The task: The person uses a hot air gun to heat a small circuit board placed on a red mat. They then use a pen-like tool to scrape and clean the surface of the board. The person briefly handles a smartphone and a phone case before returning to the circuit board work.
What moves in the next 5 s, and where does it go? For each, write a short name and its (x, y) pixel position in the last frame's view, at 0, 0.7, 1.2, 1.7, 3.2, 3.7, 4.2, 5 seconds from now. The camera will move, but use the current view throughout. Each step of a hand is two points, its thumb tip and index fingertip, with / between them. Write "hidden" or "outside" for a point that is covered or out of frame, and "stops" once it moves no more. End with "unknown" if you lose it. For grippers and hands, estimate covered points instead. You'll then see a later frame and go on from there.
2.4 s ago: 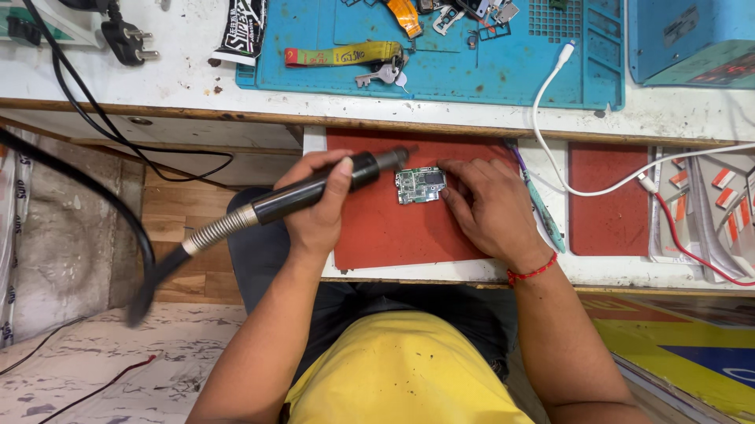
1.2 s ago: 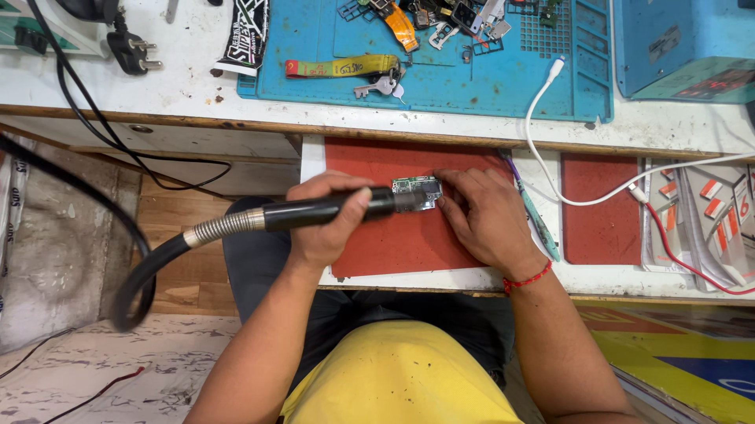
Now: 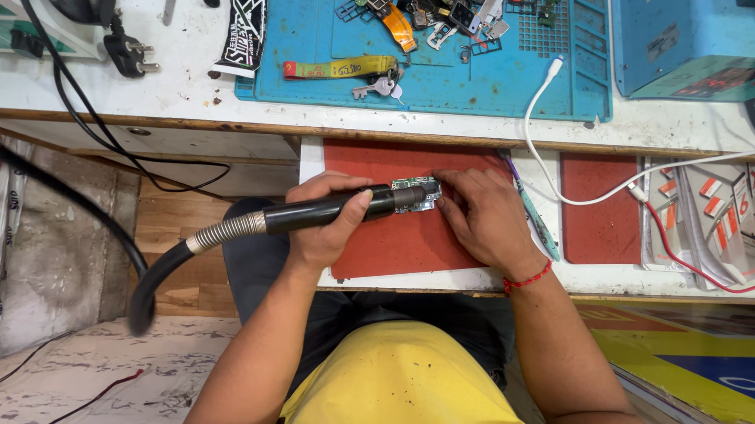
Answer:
black hot air gun with hose: (311, 213) (310, 211) (311, 211) (327, 234) outside (93, 24) (107, 31) (107, 31)
teal and purple toothbrush: (530, 207) (530, 207) (530, 207) (530, 207) (523, 199) (522, 203) (475, 217) (455, 217)
left hand: (361, 186)/(360, 176) (362, 188)/(362, 179) (367, 192)/(365, 183) (389, 213)/(378, 192) (24, 22)/(79, 20) (84, 59)/(139, 60) (427, 209)/(408, 172) (422, 215)/(398, 188)
right hand: (441, 200)/(438, 173) (440, 200)/(437, 174) (441, 200)/(438, 174) (412, 234)/(425, 176) (523, 215)/(531, 201) (538, 220)/(533, 196) (486, 231)/(479, 211) (482, 248)/(462, 208)

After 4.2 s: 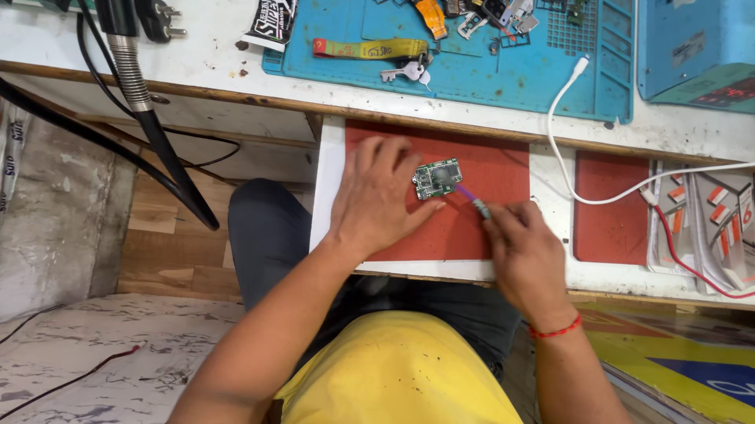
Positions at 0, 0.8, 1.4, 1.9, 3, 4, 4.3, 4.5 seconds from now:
teal and purple toothbrush: (481, 208) (461, 208) (454, 201) (449, 196) (442, 198) (439, 194) (454, 170) (455, 178)
small green circuit board: (436, 179) (434, 174) (441, 177) (451, 170) (447, 175) (453, 174) (444, 172) (445, 172)
left hand: (436, 199)/(418, 160) (429, 205)/(406, 177) (428, 204)/(406, 176) (432, 208)/(408, 182) (424, 206)/(408, 179) (418, 207)/(401, 180) (422, 203)/(403, 172) (422, 202)/(404, 176)
right hand: (492, 223)/(487, 203) (487, 240)/(469, 199) (482, 225)/(468, 189) (481, 234)/(461, 195) (467, 229)/(453, 194) (466, 230)/(447, 191) (472, 224)/(450, 185) (475, 225)/(453, 188)

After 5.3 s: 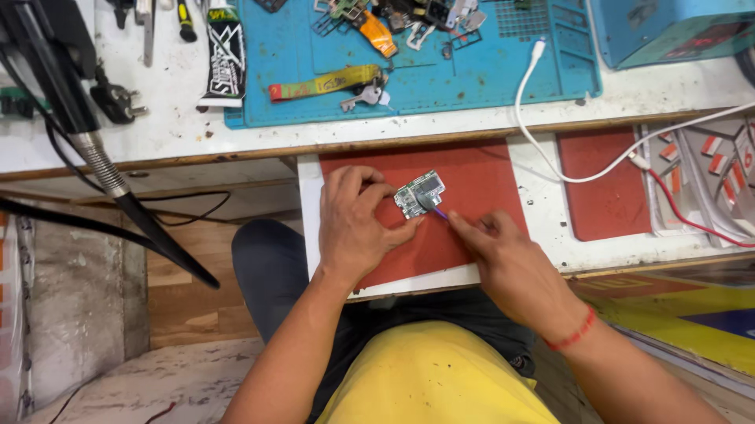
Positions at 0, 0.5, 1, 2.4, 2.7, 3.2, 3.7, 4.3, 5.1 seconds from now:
teal and purple toothbrush: (442, 214) (432, 206) (414, 211) (439, 188) (436, 201) (416, 214) (429, 218) (441, 207) (431, 209)
left hand: (415, 222)/(392, 197) (412, 221)/(393, 197) (410, 223)/(390, 194) (406, 221)/(388, 191) (407, 222)/(389, 194) (410, 224)/(388, 183) (414, 226)/(389, 179) (413, 223)/(390, 195) (413, 221)/(391, 194)
right hand: (481, 243)/(455, 204) (474, 241)/(447, 204) (465, 238)/(429, 203) (463, 240)/(433, 202) (466, 237)/(443, 199) (470, 227)/(432, 195) (473, 243)/(434, 211) (474, 241)/(449, 203) (467, 242)/(439, 200)

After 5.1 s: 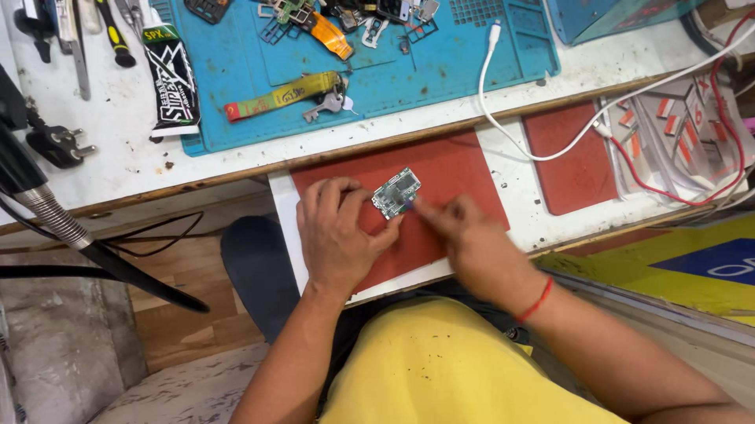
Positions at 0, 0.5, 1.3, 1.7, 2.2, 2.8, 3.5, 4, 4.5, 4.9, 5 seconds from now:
teal and purple toothbrush: (412, 204) (427, 185) (422, 182) (418, 184) (412, 199) (423, 199) (400, 209) (408, 199) (417, 202) (422, 176) (415, 195)
right hand: (452, 231)/(419, 194) (458, 228)/(428, 192) (452, 222)/(423, 189) (448, 226)/(419, 191) (449, 221)/(423, 188) (456, 227)/(431, 191) (449, 228)/(414, 192) (448, 228)/(419, 191) (450, 228)/(423, 190) (449, 215)/(426, 180) (450, 225)/(422, 188)

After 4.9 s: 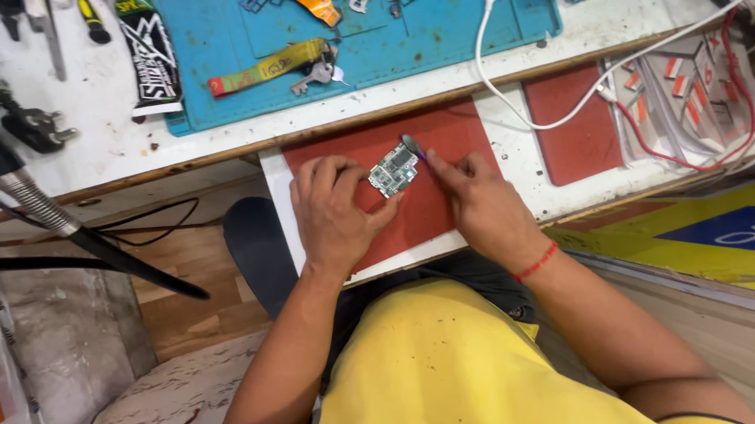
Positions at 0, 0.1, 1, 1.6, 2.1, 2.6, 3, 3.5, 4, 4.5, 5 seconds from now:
teal and purple toothbrush: (422, 155) (415, 176) (419, 154) (411, 177) (420, 163) (413, 177) (415, 154) (414, 169) stops
small green circuit board: (393, 171) (394, 173) (393, 172) (395, 166) (394, 170) (397, 169) (395, 172) (395, 175) (397, 188) stops
right hand: (451, 195)/(427, 159) (453, 205)/(423, 169) (448, 198)/(418, 165) (450, 203)/(419, 168) (455, 205)/(422, 168) (442, 199)/(416, 167) (443, 196)/(415, 164) (447, 208)/(411, 177) (452, 215)/(419, 180) stops

